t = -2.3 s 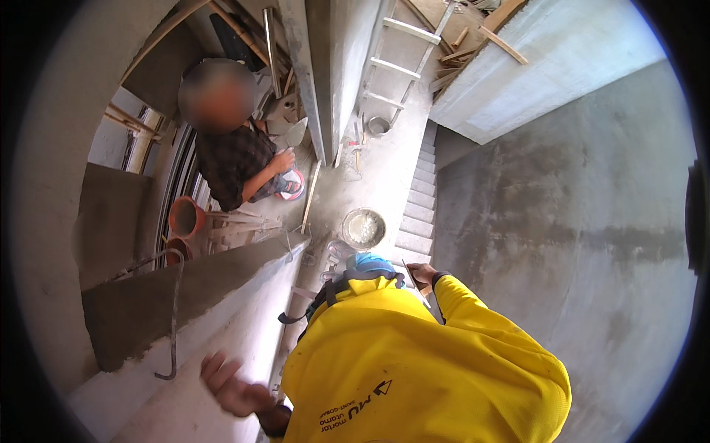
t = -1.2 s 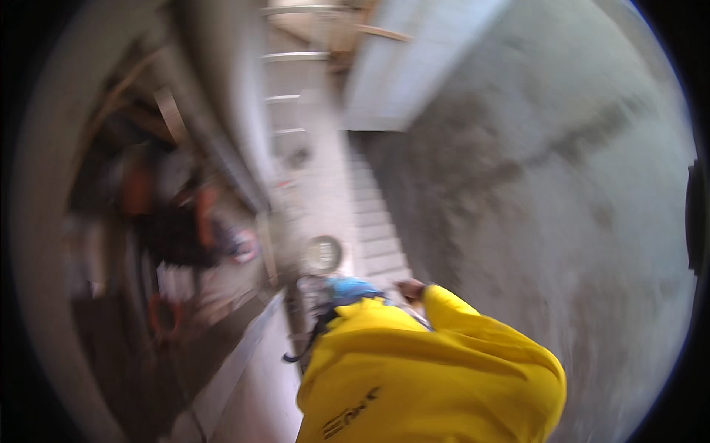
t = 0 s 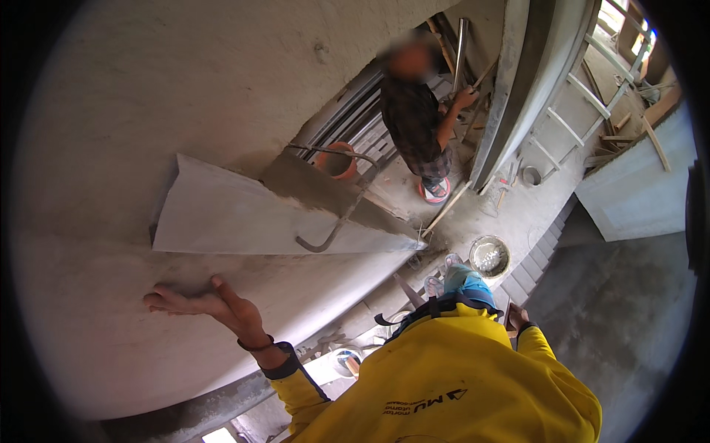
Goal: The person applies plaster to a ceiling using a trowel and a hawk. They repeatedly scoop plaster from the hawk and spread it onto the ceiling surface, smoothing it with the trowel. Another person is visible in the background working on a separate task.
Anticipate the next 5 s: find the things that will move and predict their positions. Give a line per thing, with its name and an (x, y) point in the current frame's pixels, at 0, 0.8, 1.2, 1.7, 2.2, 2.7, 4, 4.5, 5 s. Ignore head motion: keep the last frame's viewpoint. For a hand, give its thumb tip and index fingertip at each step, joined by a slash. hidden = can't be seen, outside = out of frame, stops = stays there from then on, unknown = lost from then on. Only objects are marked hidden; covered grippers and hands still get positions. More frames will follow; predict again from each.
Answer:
rectangular plastering trowel: (510, 318) (523, 281) (515, 273) (406, 226) (359, 214) (331, 204) (483, 273) (488, 273) (473, 251)
left hand: (214, 273)/(158, 285) (331, 248)/(321, 246) (322, 245)/(316, 243) (298, 237)/(286, 262) (300, 239)/(286, 267) (288, 242)/(273, 266) (461, 215)/(455, 217) (431, 230)/(426, 233) (287, 264)/(280, 268)
right hand: (512, 311)/(508, 303) (515, 265)/(511, 260) (509, 255)/(505, 252) (408, 230)/(396, 210) (362, 228)/(346, 207) (335, 207)/(313, 180) (486, 272)/(487, 271) (496, 271)/(490, 268) (484, 250)/(474, 241)

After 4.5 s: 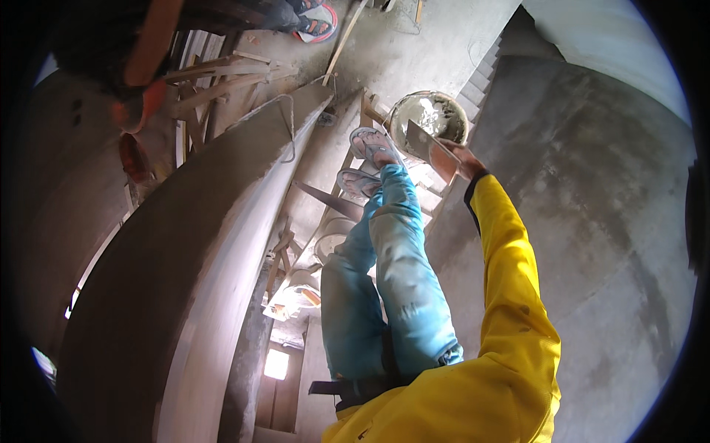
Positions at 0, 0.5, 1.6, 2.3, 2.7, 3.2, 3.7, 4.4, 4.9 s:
rectangular plastering trowel: (433, 152) (387, 207) hidden hidden hidden hidden hidden (169, 439) outside
right hand: (446, 149)/(433, 139) (415, 211)/(384, 171) unknown

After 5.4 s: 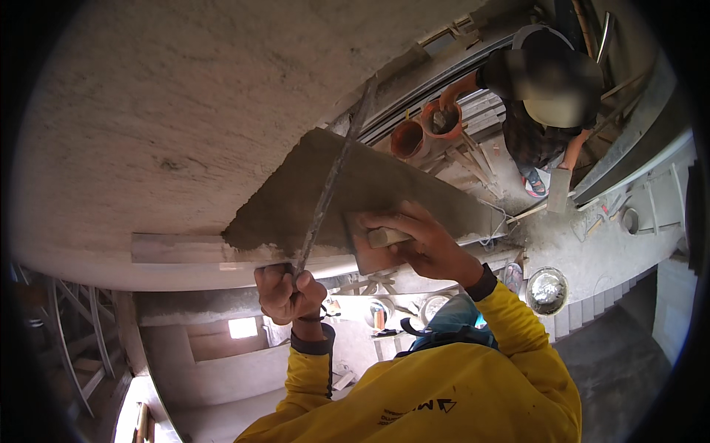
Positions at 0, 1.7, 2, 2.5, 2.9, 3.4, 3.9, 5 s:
rectangular plastering trowel: (377, 239) (315, 217) (347, 219) (317, 212) (294, 195) (381, 198) (440, 234) (475, 285)
left hand: (300, 269)/(291, 286) (311, 269)/(300, 288) (303, 272)/(297, 282) (300, 268)/(293, 284) (297, 268)/(290, 285) (305, 268)/(293, 280) (304, 265)/(287, 278) (327, 255)/(304, 264)
right hand: (395, 254)/(372, 222) (345, 211)/(302, 213) (360, 226)/(326, 222) (345, 209)/(304, 214) (319, 198)/(274, 183) (392, 213)/(374, 177) (456, 215)/(441, 194) (491, 273)/(472, 267)

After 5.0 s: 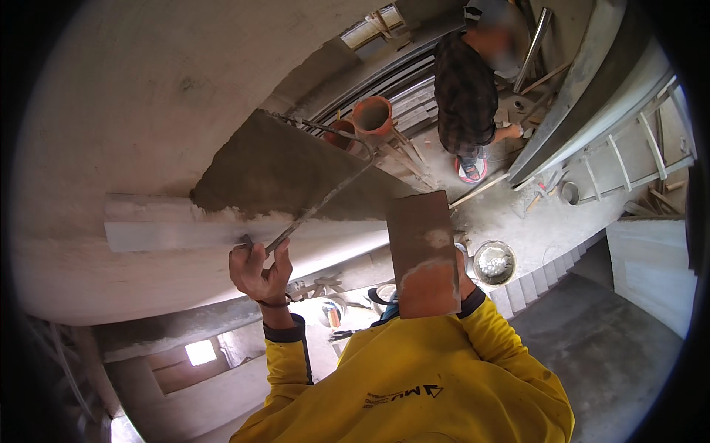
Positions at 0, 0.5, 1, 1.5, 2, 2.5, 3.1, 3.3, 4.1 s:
rectangular plastering trowel: (424, 255) (415, 270) (404, 285) (410, 290) (444, 264) (438, 261) (363, 219) (325, 198) (337, 211)
left hand: (280, 237)/(260, 245) (370, 265)/(343, 236) (364, 263)/(352, 251) (320, 253)/(318, 251) (217, 269)/(222, 270) (285, 245)/(258, 252) (272, 237)/(249, 248) (268, 239)/(250, 251) (268, 248)/(250, 257)
right hand: (437, 241)/(418, 239) (423, 256)/(406, 247) (410, 265)/(390, 257) (417, 271)/(401, 258) (454, 244)/(438, 238) (445, 241)/(434, 222) (364, 225)/(352, 206) (327, 218)/(311, 203) (323, 217)/(300, 196)

